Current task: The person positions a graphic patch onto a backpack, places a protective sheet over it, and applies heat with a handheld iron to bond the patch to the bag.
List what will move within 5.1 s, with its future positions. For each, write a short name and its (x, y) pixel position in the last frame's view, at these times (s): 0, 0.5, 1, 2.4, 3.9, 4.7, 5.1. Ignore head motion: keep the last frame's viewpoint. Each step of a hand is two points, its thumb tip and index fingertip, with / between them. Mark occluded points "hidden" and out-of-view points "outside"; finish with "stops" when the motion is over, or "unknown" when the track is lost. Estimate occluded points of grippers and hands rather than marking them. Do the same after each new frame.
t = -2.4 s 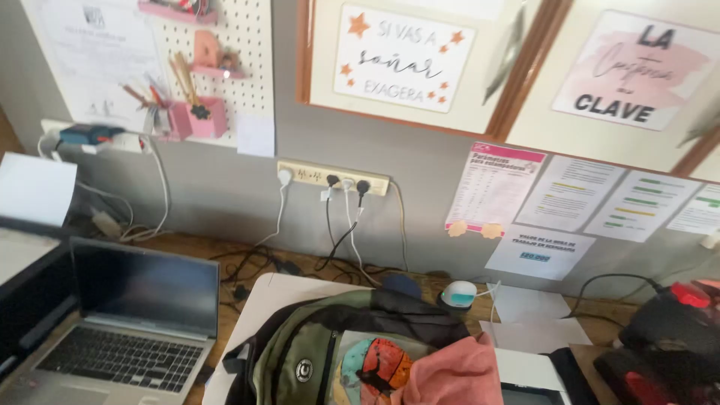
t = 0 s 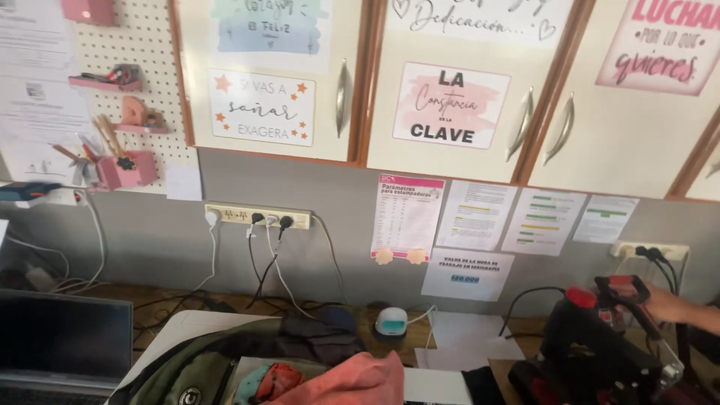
pink cloth: (349, 385) (349, 385) (349, 385) (316, 386) outside (237, 402) (237, 402)
clear transfer film sheet: (264, 380) (264, 380) (264, 380) (264, 380) (264, 380) (236, 400) (241, 401)

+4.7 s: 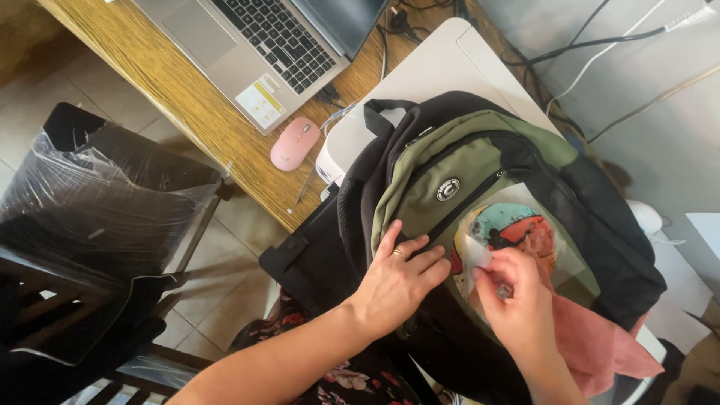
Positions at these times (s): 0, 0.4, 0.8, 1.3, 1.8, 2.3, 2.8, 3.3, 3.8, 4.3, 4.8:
pink cloth: (587, 344) (587, 344) (587, 344) (587, 344) (587, 344) (587, 344) (587, 344) (587, 344) (551, 328) (563, 303) (557, 292)
clear transfer film sheet: (509, 242) (509, 243) (509, 243) (511, 244) (514, 246) (516, 247) (517, 250) (518, 250) (492, 254) stops
right hand: (476, 275)/(497, 255) (482, 275)/(502, 259) (487, 277)/(508, 260) (490, 277)/(512, 263) (496, 279)/(517, 268) (501, 279)/(521, 271) (506, 279)/(526, 271) (510, 278)/(529, 272) (534, 321)/(554, 292) (495, 239)/(480, 217) (493, 231)/(469, 212)

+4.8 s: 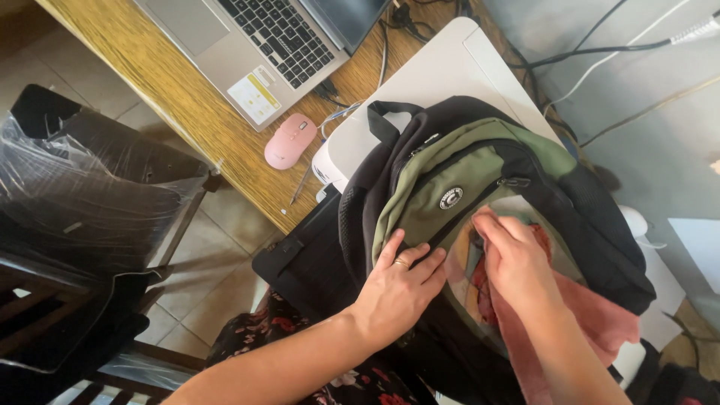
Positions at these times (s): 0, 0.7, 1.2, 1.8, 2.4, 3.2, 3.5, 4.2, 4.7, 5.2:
pink cloth: (568, 317) (572, 325) (571, 324) (573, 324) (549, 336) (568, 318) (572, 318) (580, 331) stops
clear transfer film sheet: (491, 266) (491, 266) (491, 266) (491, 266) (491, 266) (491, 266) (491, 266) (504, 254) stops
left hand: (428, 281)/(445, 267) (428, 281)/(444, 267) (428, 281)/(445, 266) (430, 281)/(446, 265) (427, 280)/(444, 268) (426, 284)/(446, 266) (427, 284)/(445, 267) (428, 289)/(460, 268) (429, 287)/(451, 266) (430, 285)/(450, 266)
right hand: (495, 243)/(472, 222) (496, 244)/(472, 226) (500, 246)/(480, 219) (510, 242)/(491, 215) (541, 250)/(539, 229) (492, 238)/(477, 222) (495, 239)/(476, 221) (472, 255)/(468, 246) (488, 261)/(485, 250) (492, 262)/(490, 252)

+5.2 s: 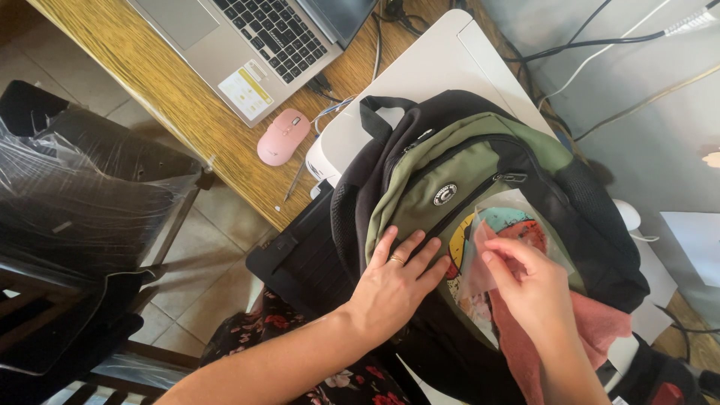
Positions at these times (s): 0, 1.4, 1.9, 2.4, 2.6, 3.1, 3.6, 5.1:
pink cloth: (582, 326) (582, 326) (582, 326) (559, 338) (540, 334) (520, 324) stops
white and teal mini iron: (627, 216) (627, 216) (615, 218) outside (564, 276) (502, 252) (495, 251) (488, 245)
left hand: (426, 281)/(446, 261) (431, 278)/(447, 258) (450, 279)/(495, 236) (452, 285)/(465, 262) (448, 288)/(462, 266) (443, 290)/(459, 266) stops
right hand: (488, 257)/(487, 247) (630, 233)/(656, 200) (614, 221)/(626, 207) (661, 272)/(684, 238) (556, 263)/(576, 223) (508, 249)/(524, 216) (504, 247)/(518, 215) (501, 242)/(515, 210)

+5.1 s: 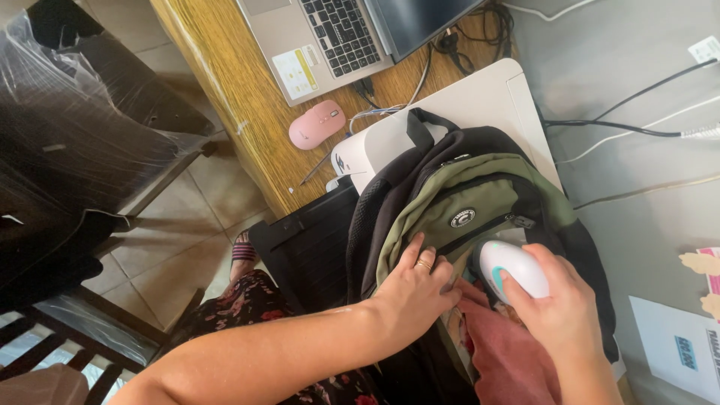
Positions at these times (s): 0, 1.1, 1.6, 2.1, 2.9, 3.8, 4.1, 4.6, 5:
white and teal mini iron: (511, 271) (511, 273) (510, 274) (509, 269) (529, 287) (523, 274) stops
right hand: (508, 277)/(528, 251) (508, 278)/(527, 249) (509, 279)/(526, 251) (507, 278)/(526, 248) (527, 292)/(548, 264) (519, 277)/(541, 250) stops

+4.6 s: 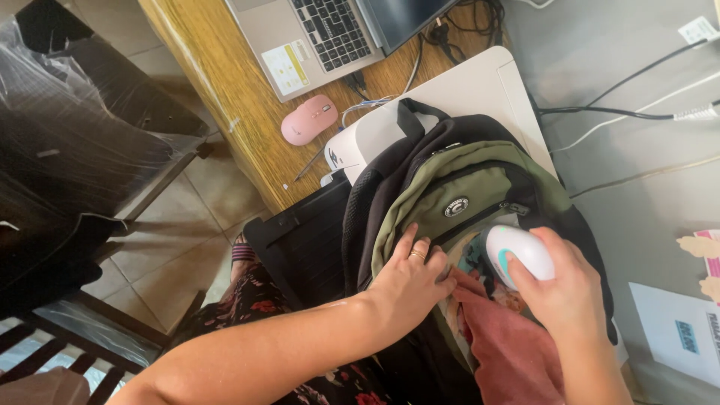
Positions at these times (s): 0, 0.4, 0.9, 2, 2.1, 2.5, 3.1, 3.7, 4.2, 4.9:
pink cloth: (509, 349) (509, 346) (514, 348) (518, 355) (520, 358) (530, 376) (521, 403) outside outside outside
white and teal mini iron: (516, 255) (519, 258) (537, 273) (548, 281) (548, 281) (537, 289) (523, 323) (502, 342) (493, 347) (610, 347)
left hand: (435, 296)/(451, 279) (435, 300)/(453, 279) (436, 294)/(453, 278) (435, 297)/(453, 280) (436, 294)/(450, 282) (457, 371)/(477, 340) outside outside outside outside
right hand: (514, 261)/(536, 233) (518, 264)/(539, 236) (537, 276)/(558, 250) (551, 278)/(567, 258) (550, 280)/(567, 259) (539, 301)/(554, 274) (522, 333)/(537, 305) (502, 353)/(515, 322) (491, 359)/(503, 327) (611, 363)/(645, 336)

